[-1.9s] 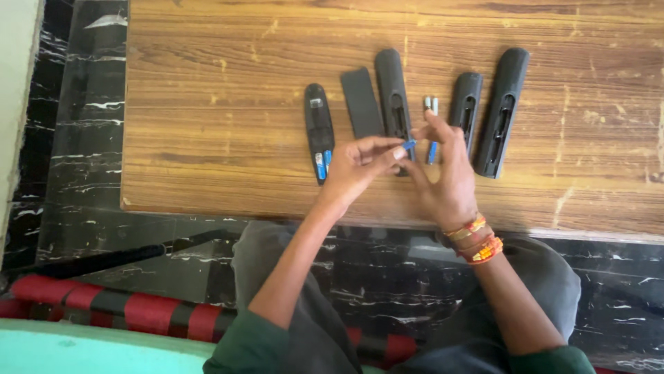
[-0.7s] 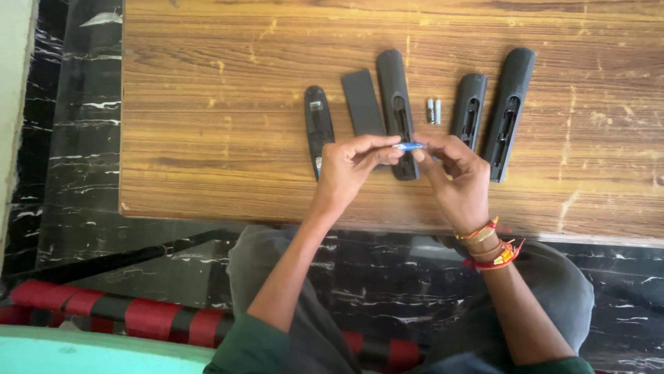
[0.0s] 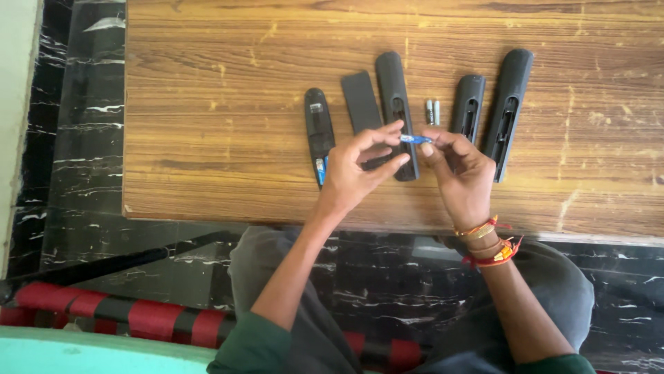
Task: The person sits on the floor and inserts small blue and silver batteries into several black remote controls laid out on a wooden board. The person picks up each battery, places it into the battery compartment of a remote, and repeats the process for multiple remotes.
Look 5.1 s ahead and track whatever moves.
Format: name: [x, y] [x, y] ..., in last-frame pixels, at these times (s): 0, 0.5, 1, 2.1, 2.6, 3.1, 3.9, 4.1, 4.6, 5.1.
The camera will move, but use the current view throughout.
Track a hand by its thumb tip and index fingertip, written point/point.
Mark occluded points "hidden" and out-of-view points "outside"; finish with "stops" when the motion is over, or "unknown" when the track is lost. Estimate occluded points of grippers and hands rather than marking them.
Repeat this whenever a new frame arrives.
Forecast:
blue battery: [415, 139] [413, 141] [412, 142] [409, 145] [408, 146] [408, 147] [409, 150] [409, 152] [417, 141] [427, 137]
left hand: [404, 158]/[398, 131] [400, 155]/[401, 132] [397, 156]/[400, 134] [395, 155]/[398, 134] [394, 155]/[398, 135] [395, 158]/[397, 137] [395, 156]/[399, 145] [399, 159]/[402, 149] [415, 190]/[392, 125] [390, 190]/[393, 127]
right hand: [426, 149]/[428, 130] [425, 151]/[424, 134] [421, 152]/[422, 133] [420, 155]/[422, 135] [418, 154]/[421, 135] [418, 156]/[421, 137] [419, 155]/[421, 136] [422, 151]/[422, 134] [425, 138]/[426, 123] [443, 132]/[436, 123]

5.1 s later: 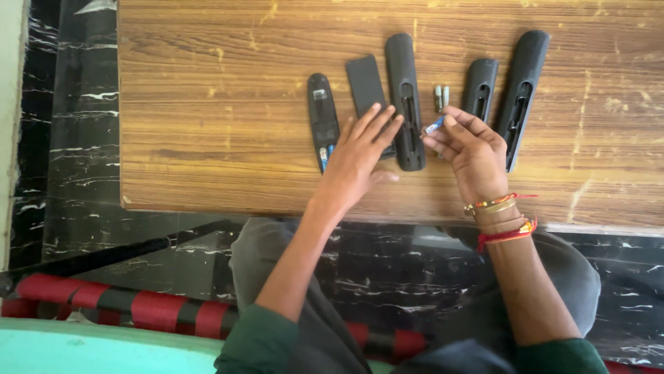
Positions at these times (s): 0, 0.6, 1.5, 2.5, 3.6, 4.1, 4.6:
blue battery: [435, 125] [381, 149] stops
blue battery: hidden [441, 141] [441, 141] [441, 141] [441, 142] [409, 125] [411, 124]
left hand: [395, 180]/[400, 115] [380, 170]/[389, 104] [380, 170]/[383, 108] [379, 169]/[383, 105] [395, 158]/[393, 98] [399, 131]/[400, 110] [396, 130]/[399, 113]
right hand: [453, 120]/[444, 110] [392, 145]/[399, 135] [393, 152]/[394, 143] [453, 132]/[445, 117] [435, 152]/[443, 136] [419, 136]/[424, 125] [424, 135]/[426, 115]

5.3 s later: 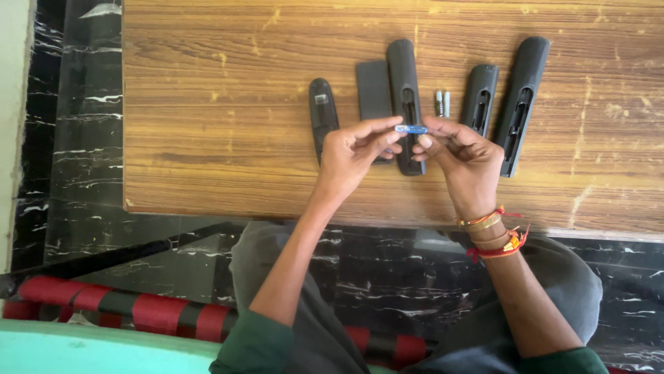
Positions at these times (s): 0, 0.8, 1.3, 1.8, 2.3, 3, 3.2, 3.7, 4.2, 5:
blue battery: [411, 129] [414, 131] [413, 136] [409, 143] [410, 132] [413, 130] [412, 129] [410, 126] [411, 128] [410, 134]
left hand: [394, 138]/[399, 116] [398, 144]/[401, 122] [406, 154]/[407, 125] [408, 155]/[410, 133] [397, 145]/[401, 126] [399, 143]/[403, 120] [395, 137]/[400, 118] [395, 141]/[397, 118] [395, 141]/[399, 119] [396, 146]/[401, 126]
right hand: [426, 140]/[428, 119] [425, 138]/[424, 121] [412, 150]/[404, 144] [417, 150]/[407, 135] [425, 140]/[424, 127] [428, 138]/[431, 125] [428, 136]/[428, 126] [422, 144]/[439, 109] [420, 142]/[438, 109] [422, 141]/[424, 123]

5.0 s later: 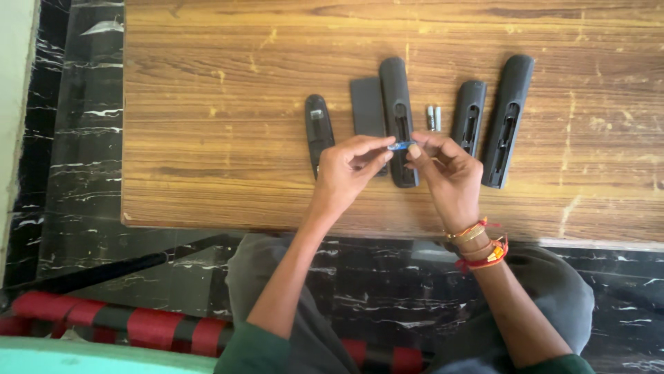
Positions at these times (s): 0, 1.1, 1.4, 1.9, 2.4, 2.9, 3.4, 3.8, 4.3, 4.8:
blue battery: [402, 145] [411, 140] [409, 142] [407, 145] [385, 167] [373, 166] stops
left hand: [389, 157]/[393, 138] [407, 181]/[386, 109] [404, 181]/[367, 106] [363, 147]/[365, 136] [366, 156]/[371, 142] [355, 161]/[369, 142] [351, 167]/[370, 144] [360, 167]/[371, 145] [356, 169]/[368, 144] [364, 167]/[370, 143]
right hand: [413, 152]/[415, 135] [420, 146]/[425, 133] [416, 148]/[421, 135] [415, 149]/[419, 135] [390, 167]/[392, 156] [379, 184]/[361, 166] [385, 169]/[381, 150] [384, 178]/[388, 153] stops

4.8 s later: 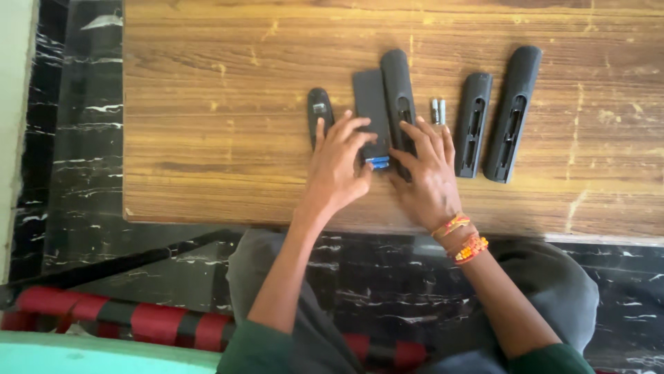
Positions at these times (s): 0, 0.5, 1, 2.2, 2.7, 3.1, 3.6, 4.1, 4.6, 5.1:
silver battery: [435, 111] [435, 111] [435, 111] [435, 111] [435, 111] [430, 114] [441, 100] [405, 144] [404, 151] [401, 155]
left hand: [366, 165]/[372, 141] [368, 158]/[373, 140] [366, 152]/[373, 141] [383, 172]/[383, 146] [384, 182]/[379, 143] [346, 128]/[336, 99] [331, 129]/[311, 103] [412, 194]/[386, 122] [404, 189]/[390, 131] [404, 188]/[390, 131]
right hand: [386, 176]/[390, 152] [384, 174]/[387, 159] [380, 178]/[388, 158] [452, 120]/[447, 103] [431, 129]/[423, 103] [427, 120]/[430, 98] [450, 94]/[436, 97] [412, 135]/[407, 128] [405, 141]/[404, 129] [408, 145]/[405, 135]

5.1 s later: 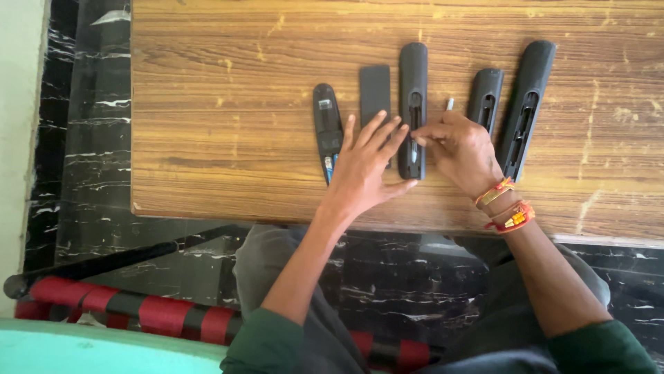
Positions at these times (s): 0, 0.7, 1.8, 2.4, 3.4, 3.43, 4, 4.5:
silver battery: [449, 106] [449, 106] [434, 103] [415, 120] [416, 123] [417, 122] [411, 133] [402, 131]
left hand: [414, 185]/[402, 127] [416, 187]/[403, 126] [416, 187]/[404, 125] [414, 188]/[405, 128] [416, 188]/[405, 128] [419, 185]/[406, 125] [401, 140]/[407, 121] [401, 143]/[404, 117]
right hand: [420, 141]/[417, 131] [450, 137]/[441, 133] [439, 99]/[449, 90] [420, 110]/[420, 100] [420, 113]/[427, 104] [421, 112]/[428, 104] [420, 135]/[408, 136] [419, 130]/[408, 132]

